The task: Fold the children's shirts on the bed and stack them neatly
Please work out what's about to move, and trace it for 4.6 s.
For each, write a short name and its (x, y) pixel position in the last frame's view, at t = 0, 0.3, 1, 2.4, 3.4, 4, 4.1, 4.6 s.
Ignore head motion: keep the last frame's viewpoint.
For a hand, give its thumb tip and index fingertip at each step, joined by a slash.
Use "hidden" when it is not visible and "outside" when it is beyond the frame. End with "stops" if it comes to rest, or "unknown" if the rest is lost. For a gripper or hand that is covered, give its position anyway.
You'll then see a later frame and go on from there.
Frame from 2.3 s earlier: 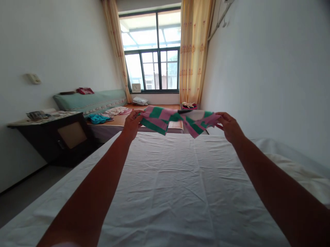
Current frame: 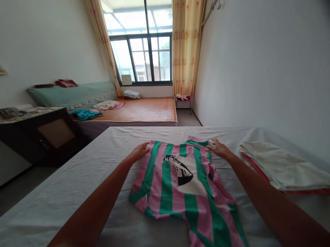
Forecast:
pink and green striped shirt: (180, 180) (180, 177) (180, 171) (176, 167) (180, 174) (176, 153) stops
left hand: (153, 149)/(152, 143) (154, 143)/(158, 142) (148, 185)/(154, 177) (156, 149)/(156, 142) (129, 209)/(135, 209) (147, 150)/(146, 149) (148, 153)/(146, 148) (147, 157)/(150, 153)
right hand: (208, 147)/(209, 141) (201, 136)/(200, 133) (214, 174)/(206, 174) (198, 151)/(194, 144) (237, 213)/(231, 211) (209, 150)/(208, 152) (208, 153)/(207, 150) (213, 159)/(210, 152)

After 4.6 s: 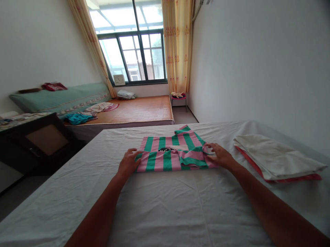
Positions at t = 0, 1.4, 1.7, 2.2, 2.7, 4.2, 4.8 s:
pink and green striped shirt: (173, 152) (170, 149) (170, 149) (169, 149) (167, 149) (170, 153) (171, 158)
left hand: (142, 159)/(145, 154) (180, 158)/(185, 155) (180, 157)/(185, 154) (182, 156)/(184, 146) (185, 158)/(185, 152) (146, 139)/(147, 138) (144, 156)/(152, 152)
right hand: (207, 156)/(204, 148) (204, 153)/(198, 151) (206, 148)/(199, 146) (203, 150)/(198, 140) (193, 157)/(190, 151) (184, 124)/(183, 123) (207, 169)/(200, 159)

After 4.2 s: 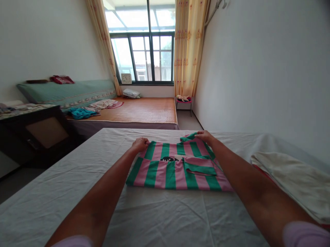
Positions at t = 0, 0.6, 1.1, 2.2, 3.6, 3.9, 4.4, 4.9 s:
pink and green striped shirt: (175, 165) (177, 174) (174, 172) (177, 173) (177, 173) (203, 170) (213, 173) (317, 180)
left hand: (148, 144)/(149, 143) (145, 166)/(154, 162) (193, 168)/(199, 163) (152, 164)/(151, 157) (199, 176)/(199, 164) (197, 180)/(195, 165) (187, 168)/(185, 158) (187, 170)/(185, 162)
right hand: (194, 131)/(193, 130) (224, 195)/(214, 179) (220, 174)/(216, 175) (205, 188)/(199, 170) (209, 183)/(201, 170) (215, 166)/(218, 155) (221, 161)/(218, 158) outside

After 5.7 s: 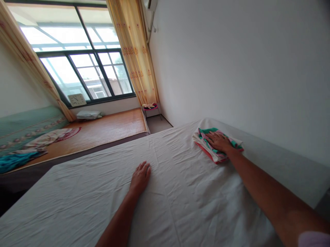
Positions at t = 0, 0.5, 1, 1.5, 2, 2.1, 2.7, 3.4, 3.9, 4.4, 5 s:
pink and green striped shirt: (218, 139) (216, 141) (205, 138) (79, 191) outside outside outside hidden hidden hidden hidden
white shirt: (210, 151) (210, 152) (201, 160) (26, 194) outside outside hidden hidden hidden hidden hidden
red shirt with lettering: (210, 157) (216, 161) (212, 159) (84, 165) outside outside (31, 215) hidden hidden hidden hidden
rust orange shirt: hidden hidden hidden hidden (85, 212) (83, 214) (65, 214) outside (20, 229) hidden hidden
light pink shirt: hidden hidden hidden hidden hidden hidden (48, 230) outside outside outside outside
left hand: (149, 169)/(150, 165) (149, 169)/(150, 165) (149, 169)/(150, 165) (96, 186)/(98, 172) (39, 215)/(50, 212) (40, 210)/(51, 206) outside outside (6, 233)/(13, 237) outside outside
right hand: (206, 140)/(206, 134) (226, 137)/(226, 141) (212, 137)/(210, 138) (106, 170)/(108, 160) (67, 194)/(81, 194) (49, 190)/(64, 190) (97, 144)/(102, 145) (64, 203)/(66, 203) (86, 143)/(93, 141) (43, 203)/(59, 198) (38, 180)/(33, 177)

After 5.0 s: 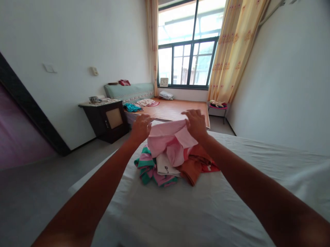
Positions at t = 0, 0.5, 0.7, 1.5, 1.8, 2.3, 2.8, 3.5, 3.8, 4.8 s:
white shirt: (166, 165) (163, 164) (169, 162) (180, 147) (160, 152) (172, 163) (158, 161) (161, 159) stops
red shirt with lettering: (210, 165) (210, 165) (210, 165) (210, 165) (210, 165) (202, 151) (198, 137) (202, 129) (217, 150) (249, 179)
light pink shirt: (170, 139) (158, 145) (158, 145) (158, 145) (158, 145) (158, 145) (158, 145) hidden hidden hidden
left hand: (152, 124)/(156, 120) (155, 141)/(159, 141) (151, 141)/(155, 139) (150, 136)/(152, 133) (145, 145)/(146, 141) (164, 168)/(169, 158) (152, 156)/(152, 149) (178, 143)/(178, 133) (189, 137)/(191, 135) (238, 175)/(241, 164)
right hand: (184, 122)/(180, 118) (170, 165)/(169, 164) (171, 147)/(169, 147) (190, 88)/(191, 92) (200, 124)/(205, 124) (185, 142)/(183, 138) (196, 116)/(194, 116) (205, 95)/(201, 94) (225, 98)/(222, 99) (281, 169)/(273, 166)

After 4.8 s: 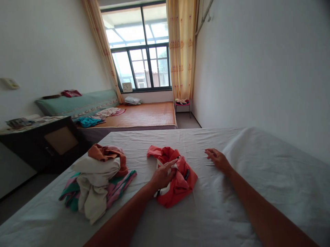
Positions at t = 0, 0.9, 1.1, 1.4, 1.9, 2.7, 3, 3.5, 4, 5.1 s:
red shirt with lettering: (175, 175) (187, 164) (185, 167) (187, 161) (204, 180) (185, 155) (181, 157) (181, 157) (184, 183) (180, 184)
left hand: (175, 172)/(178, 160) (160, 164)/(160, 166) (160, 169)/(160, 168) (156, 158)/(159, 153) (177, 166)/(177, 156) (141, 132)/(141, 128) (153, 150)/(156, 146) (145, 168)/(148, 168) (153, 166)/(155, 164) (151, 148)/(152, 149)
right hand: (206, 153)/(204, 152) (225, 150)/(228, 149) (227, 151)/(231, 150) (240, 145)/(243, 145) unknown

